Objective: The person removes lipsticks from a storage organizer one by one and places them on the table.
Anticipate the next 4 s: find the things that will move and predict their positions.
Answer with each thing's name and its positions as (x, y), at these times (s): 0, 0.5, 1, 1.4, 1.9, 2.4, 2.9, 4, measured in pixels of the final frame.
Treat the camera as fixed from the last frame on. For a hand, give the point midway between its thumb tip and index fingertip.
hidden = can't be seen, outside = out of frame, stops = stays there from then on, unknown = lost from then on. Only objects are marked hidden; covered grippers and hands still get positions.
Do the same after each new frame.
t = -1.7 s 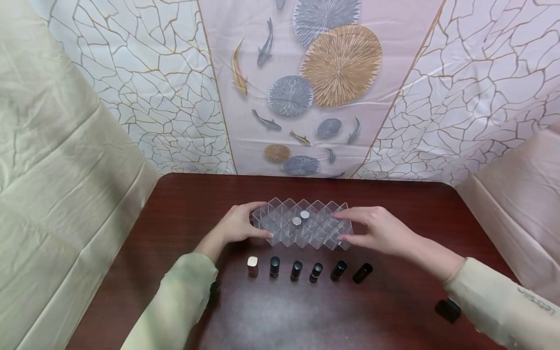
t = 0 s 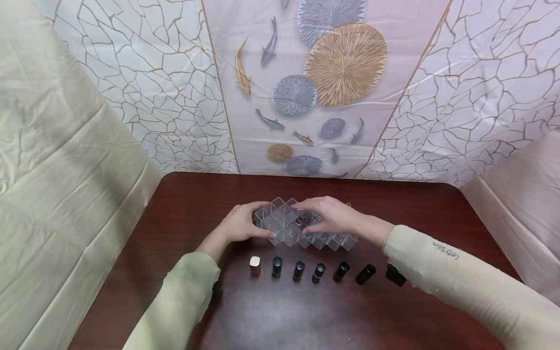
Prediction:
rose-gold lipstick with silver top: (299, 224) (299, 224) (299, 224) (299, 221) (301, 218) (302, 214) (310, 211) (362, 228)
right hand: (303, 219) (303, 222) (301, 221) (301, 219) (302, 214) (305, 207) (314, 204) (369, 220)

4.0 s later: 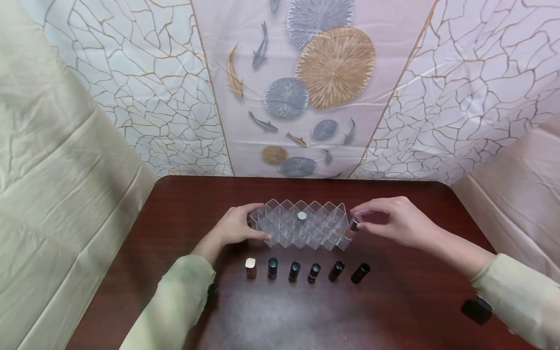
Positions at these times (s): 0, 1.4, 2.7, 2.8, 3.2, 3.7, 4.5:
rose-gold lipstick with silver top: (354, 227) (382, 271) (384, 276) stops
right hand: (361, 219) (393, 263) (388, 255) (385, 249) (369, 227) (344, 210) (317, 210)

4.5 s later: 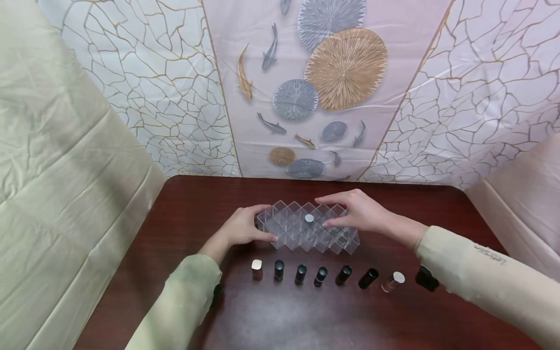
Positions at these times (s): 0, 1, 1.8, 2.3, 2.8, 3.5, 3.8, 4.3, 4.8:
silver-gray lipstick: (309, 221) (309, 221) (309, 221) (309, 218) (312, 212) (334, 207) (350, 208) (377, 217) (401, 238)
right hand: (325, 213) (313, 216) (311, 218) (313, 210) (318, 204) (342, 198) (359, 201) (388, 212) (410, 232)

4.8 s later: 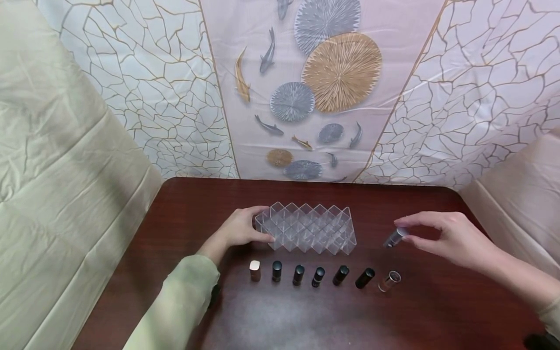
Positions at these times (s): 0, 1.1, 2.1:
silver-gray lipstick: (396, 237) (414, 271) (416, 280)
right hand: (405, 232) (424, 265) (423, 275)

